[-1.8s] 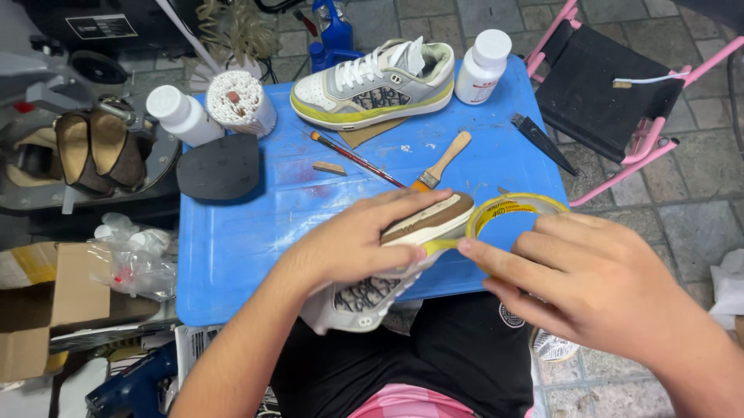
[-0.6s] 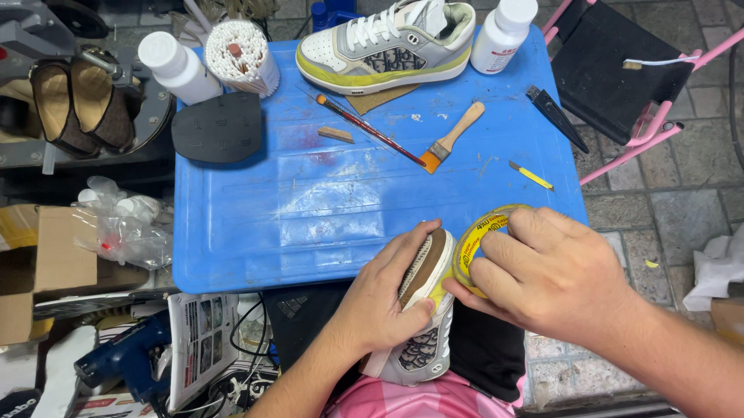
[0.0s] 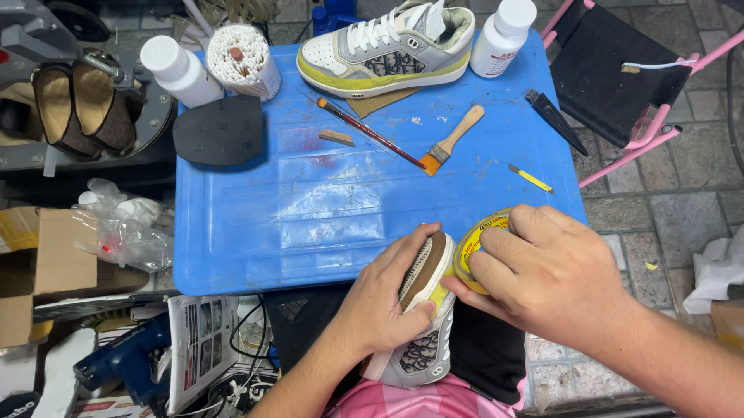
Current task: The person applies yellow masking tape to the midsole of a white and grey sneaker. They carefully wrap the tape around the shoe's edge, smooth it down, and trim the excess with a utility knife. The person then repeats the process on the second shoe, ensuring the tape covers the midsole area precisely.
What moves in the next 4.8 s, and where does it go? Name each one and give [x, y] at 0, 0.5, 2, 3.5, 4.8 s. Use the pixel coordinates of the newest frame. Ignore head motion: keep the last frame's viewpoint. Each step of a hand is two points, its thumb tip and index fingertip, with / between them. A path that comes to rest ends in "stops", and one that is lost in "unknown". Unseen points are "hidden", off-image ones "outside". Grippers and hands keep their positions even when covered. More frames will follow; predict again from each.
white and grey sneaker with brown sole: [416, 313] [414, 318] [416, 321] [402, 334] [394, 330]
roll of yellow masking tape: [498, 253] [491, 258] [488, 250] [496, 311] [482, 302]
left hand: [429, 309]/[428, 221] [427, 300]/[424, 232] [440, 303]/[431, 246] [407, 315]/[428, 285] [390, 315]/[410, 279]
right hand: [453, 280]/[496, 273] [466, 306]/[485, 280] [475, 296]/[478, 274] [511, 353]/[501, 304] [483, 346]/[479, 311]

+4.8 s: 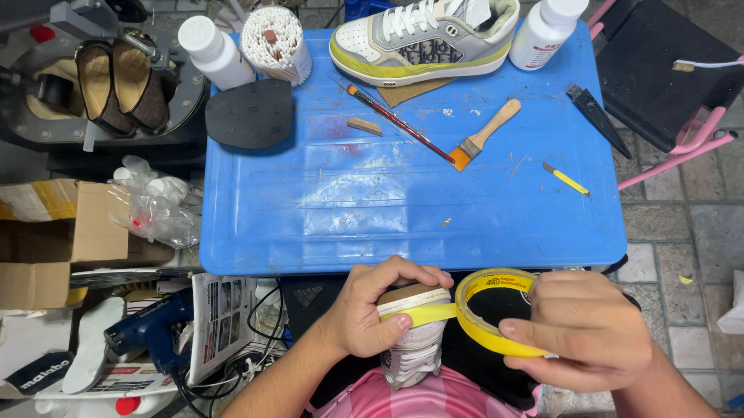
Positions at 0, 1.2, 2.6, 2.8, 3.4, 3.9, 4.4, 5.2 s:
white and grey sneaker with brown sole: [413, 332] [399, 314] [402, 310] [403, 310] [403, 310] [400, 309] [402, 307] [406, 309]
roll of yellow masking tape: [509, 311] [468, 304] [477, 324] [472, 319] [472, 331] [460, 324] [462, 326] [470, 327]
left hand: [410, 316]/[432, 280] [390, 278]/[399, 260] [387, 280]/[401, 264] [388, 280]/[403, 264] [387, 279]/[401, 263] [381, 275]/[394, 261] [387, 275]/[401, 260] [389, 276]/[404, 262]
right hand: [507, 357]/[506, 320] [467, 327]/[465, 285] [474, 340]/[440, 297] [470, 350]/[431, 299] [471, 349]/[426, 297] [465, 341]/[414, 293] [465, 347]/[424, 293] [482, 339]/[431, 293]

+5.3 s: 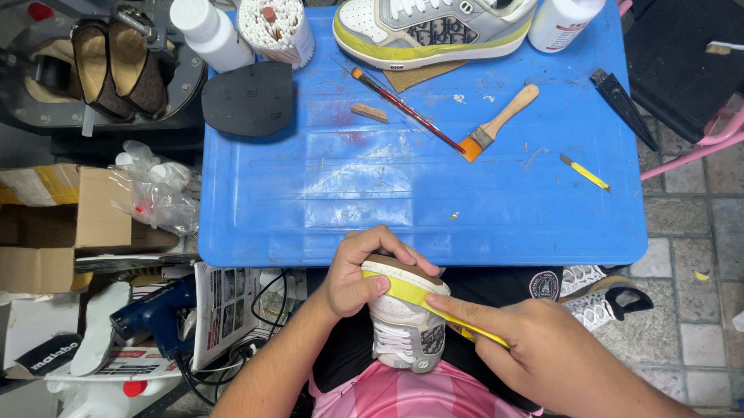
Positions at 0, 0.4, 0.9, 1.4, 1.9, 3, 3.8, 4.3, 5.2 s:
white and grey sneaker with brown sole: [407, 312] [406, 312] [408, 313] [410, 313] [410, 314] [397, 304] [400, 309] [394, 308] [444, 213]
roll of yellow masking tape: [473, 332] [467, 329] [488, 339] [476, 334] [484, 340] [446, 308] [456, 304] [449, 292] [446, 228]
left hand: [388, 280]/[405, 263] [386, 277]/[403, 261] [395, 279]/[411, 263] [393, 277]/[409, 261] [394, 281]/[411, 264] [394, 270]/[404, 246] [371, 262]/[377, 246] [376, 327]/[375, 257] [399, 238]/[380, 186]
right hand: [480, 342]/[430, 293] [469, 346]/[421, 286] [498, 359]/[449, 303] [488, 352]/[440, 302] [491, 359]/[449, 303] [445, 322]/[407, 260] [453, 334]/[431, 280] [477, 311]/[447, 287] [495, 256]/[473, 222]

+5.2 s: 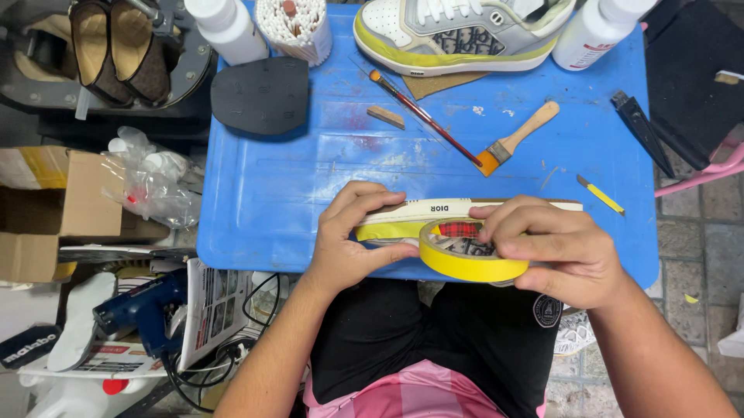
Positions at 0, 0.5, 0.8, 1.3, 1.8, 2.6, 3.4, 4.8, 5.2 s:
white and grey sneaker with brown sole: [465, 230] [471, 240] [481, 247] [484, 247] [489, 245] [486, 243] [496, 247] [506, 250] [506, 251]
roll of yellow masking tape: [474, 250] [501, 267] [522, 282] [529, 278] [535, 279] [531, 276] [540, 283] [528, 301] [522, 313]
left hand: [415, 253]/[400, 198] [404, 260]/[410, 229] [416, 276]/[421, 247] [416, 278]/[419, 250] [423, 279]/[418, 247] [426, 266]/[414, 244] [438, 280]/[415, 260] [451, 277]/[441, 245] [451, 280]/[440, 254]
right hand: [524, 282]/[506, 247] [567, 300]/[517, 260] [580, 328]/[541, 282] [591, 325]/[552, 281] [594, 326]/[560, 283] [583, 324]/[554, 284] [553, 338]/[547, 290] [518, 371]/[518, 316] [502, 379]/[504, 334]

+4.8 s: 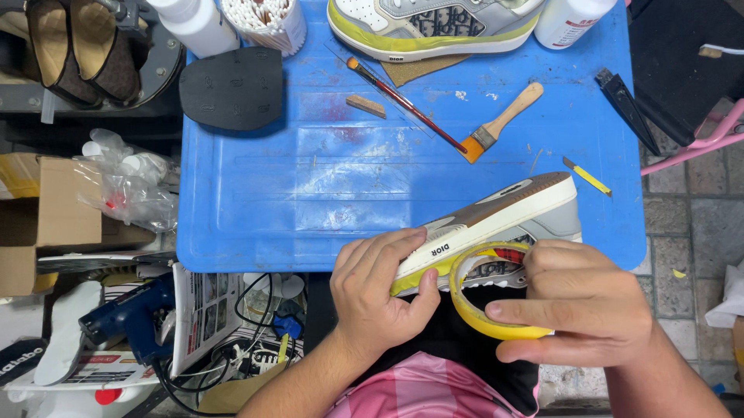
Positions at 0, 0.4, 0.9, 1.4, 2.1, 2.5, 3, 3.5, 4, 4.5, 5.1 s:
roll of yellow masking tape: [505, 289] [499, 302] [500, 303] [506, 297] [508, 276] [525, 282] [559, 274] [568, 273] [572, 269] stops
left hand: [430, 269]/[418, 237] [431, 271]/[418, 245] [431, 272]/[420, 248] [431, 270]/[420, 246] [441, 262]/[437, 220] [446, 258]/[442, 225] stops
right hand: [496, 360]/[495, 305] [481, 368]/[480, 324] [484, 370]/[479, 320] [492, 364]/[484, 309] [501, 341]/[493, 277] [511, 340]/[508, 291] [523, 335]/[489, 280] [513, 328]/[481, 264] [514, 324]/[476, 258] [512, 324]/[478, 261] [511, 315]/[475, 256]

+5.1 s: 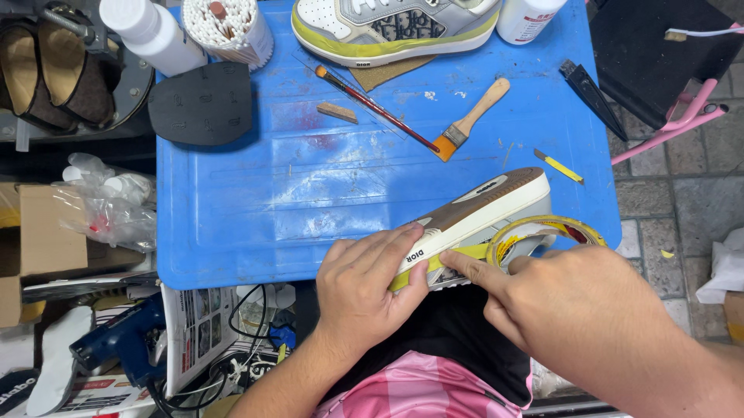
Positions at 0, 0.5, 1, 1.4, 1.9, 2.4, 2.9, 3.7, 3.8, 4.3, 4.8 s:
roll of yellow masking tape: [546, 259] [541, 251] [546, 263] [557, 270] [564, 264] [566, 259] [573, 256] [569, 254] [570, 247] [560, 242] [562, 268]
left hand: [423, 261]/[418, 229] [416, 266]/[417, 224] [438, 263]/[416, 237] [440, 268]/[420, 241] [437, 266]/[421, 241] [436, 267]/[421, 242] [437, 268]/[421, 243] [445, 258]/[425, 241] [441, 257]/[422, 242] [462, 257]/[447, 226] [462, 269]/[448, 239]
right hand: [491, 309]/[454, 254] [492, 296]/[450, 248] [521, 329]/[487, 280] [515, 327]/[474, 258] [523, 311]/[477, 258] [534, 307]/[482, 259] [550, 311]/[486, 259] [544, 306]/[483, 252] [532, 299]/[480, 243] [536, 317]/[503, 269] [518, 330]/[491, 268]

